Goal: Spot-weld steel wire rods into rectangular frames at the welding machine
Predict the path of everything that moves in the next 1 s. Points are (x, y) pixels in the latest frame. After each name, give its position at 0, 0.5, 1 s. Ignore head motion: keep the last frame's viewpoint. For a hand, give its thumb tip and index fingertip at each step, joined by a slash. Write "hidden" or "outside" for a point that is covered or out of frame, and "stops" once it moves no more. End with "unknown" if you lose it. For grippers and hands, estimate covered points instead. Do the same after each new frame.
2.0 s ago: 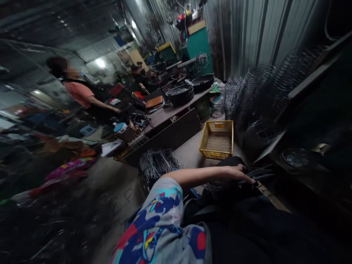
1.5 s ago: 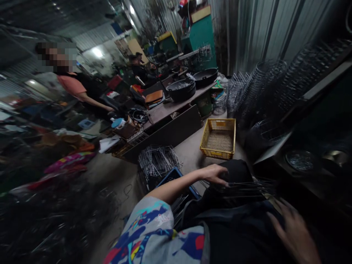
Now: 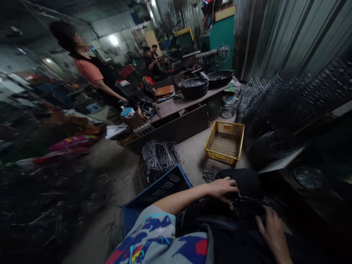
right hand: (258, 215)/(262, 206) (259, 222)/(266, 210) (253, 226)/(260, 215)

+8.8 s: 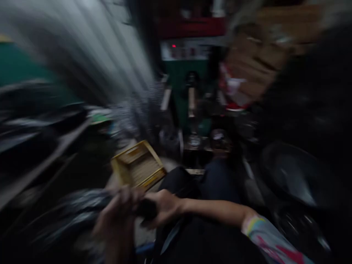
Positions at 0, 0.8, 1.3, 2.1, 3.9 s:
bundle of bent steel wire rods: (105, 207) (108, 210) (121, 212) (102, 234) (138, 204)

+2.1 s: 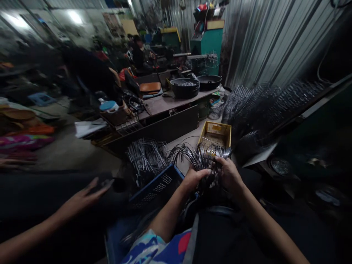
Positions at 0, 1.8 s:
bundle of bent steel wire rods: (216, 163) (236, 169)
smaller bunch of bent steel wire rods: (194, 158) (104, 160)
left hand: (211, 170)/(210, 166) (121, 144)/(117, 154)
right hand: (214, 157)/(215, 157) (242, 169)/(246, 171)

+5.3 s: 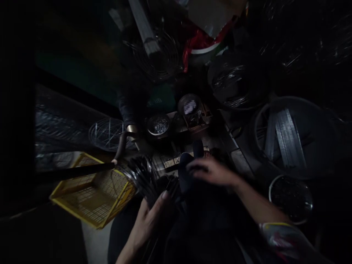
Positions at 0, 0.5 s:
bundle of bent steel wire rods: (149, 185) (193, 142)
left hand: (169, 190)/(164, 205) (216, 148)/(212, 153)
right hand: (194, 169)/(188, 159) (193, 193)/(195, 163)

